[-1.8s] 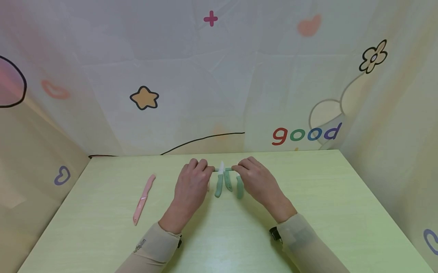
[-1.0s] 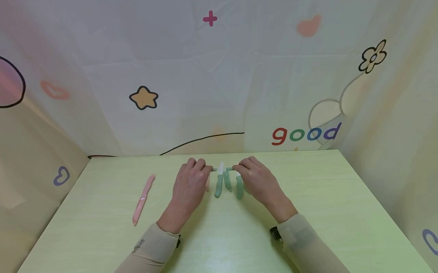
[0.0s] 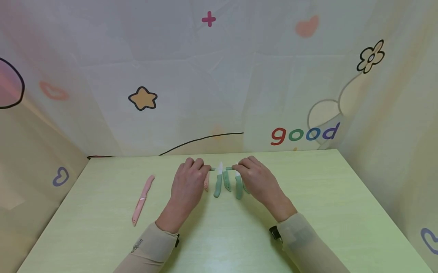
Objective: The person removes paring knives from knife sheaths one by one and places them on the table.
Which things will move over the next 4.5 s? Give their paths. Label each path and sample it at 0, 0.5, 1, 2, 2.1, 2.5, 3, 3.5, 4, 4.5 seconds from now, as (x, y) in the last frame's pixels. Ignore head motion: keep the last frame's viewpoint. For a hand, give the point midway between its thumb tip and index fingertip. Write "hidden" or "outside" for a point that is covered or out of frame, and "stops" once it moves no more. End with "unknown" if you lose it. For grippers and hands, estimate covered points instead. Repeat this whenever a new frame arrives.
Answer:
green-handled paring knife: (212, 169) (211, 169) (209, 168) (208, 167) (208, 168) (218, 172) (234, 186) (246, 205) (247, 214) (248, 217)
green knife sheath: (231, 168) (231, 168) (234, 167) (242, 163) (244, 164) (249, 168) (256, 179) (259, 198) (262, 211) (259, 216)
left hand: (208, 168) (207, 168) (205, 166) (204, 167) (206, 168) (217, 173) (235, 186) (246, 205) (247, 209) (247, 211)
right hand: (238, 168) (239, 167) (242, 166) (246, 164) (246, 164) (250, 166) (255, 175) (258, 190) (260, 202) (258, 205)

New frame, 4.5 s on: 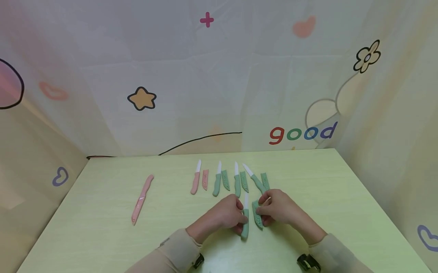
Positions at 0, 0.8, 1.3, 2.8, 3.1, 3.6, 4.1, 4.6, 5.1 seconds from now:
green knife sheath: (257, 215) (256, 216) (256, 215) (249, 218) stops
pink-handled paring knife: (145, 190) (145, 190) (145, 190) (145, 190) (145, 190) (147, 186) (149, 182) (151, 178) (148, 184)
left hand: (246, 210) (246, 211) (246, 212) (204, 179) (187, 174) (162, 170) (154, 174) (158, 179) (156, 177)
right hand: (257, 204) (256, 204) (256, 203) (227, 186) (218, 184) (203, 188) (189, 186) (179, 189) (174, 191)

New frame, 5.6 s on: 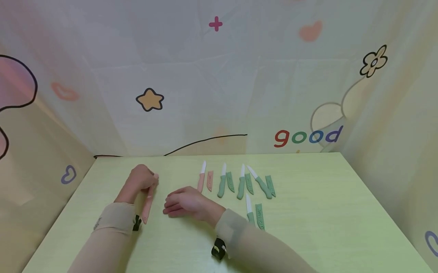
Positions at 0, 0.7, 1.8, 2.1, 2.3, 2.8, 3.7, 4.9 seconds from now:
pink-handled paring knife: (152, 189) (154, 188) (163, 184) (168, 183) (172, 182) (181, 180) (200, 179) (218, 184)
pink knife sheath: (146, 210) (153, 208) (164, 202) (172, 200) (177, 199) (190, 197) (213, 195) (234, 190)
left hand: (162, 181) (164, 175) (169, 170) (173, 168) (176, 167) (183, 166) (198, 167) (215, 176)
right hand: (172, 195) (164, 198) (171, 195) (177, 193) (181, 192) (192, 191) (213, 188) (235, 187)

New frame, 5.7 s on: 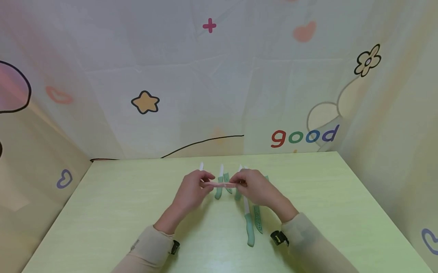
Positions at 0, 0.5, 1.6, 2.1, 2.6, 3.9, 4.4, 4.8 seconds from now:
pink-handled paring knife: (217, 184) (218, 182) (220, 178) (220, 176) stops
pink knife sheath: (231, 185) (230, 182) (226, 177) stops
right hand: (234, 183) (234, 181) (234, 176) stops

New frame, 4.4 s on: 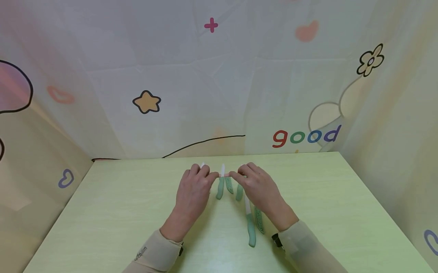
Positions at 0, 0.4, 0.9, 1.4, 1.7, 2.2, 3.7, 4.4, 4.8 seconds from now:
pink-handled paring knife: (219, 176) (218, 175) (217, 175) (217, 174) (216, 174) (215, 173) (213, 172) stops
pink knife sheath: (229, 175) (229, 174) (230, 174) (230, 173) (231, 173) (232, 172) (234, 171) stops
left hand: (215, 174) (215, 174) (214, 174) (212, 174) (211, 173) (211, 172) (208, 170) stops

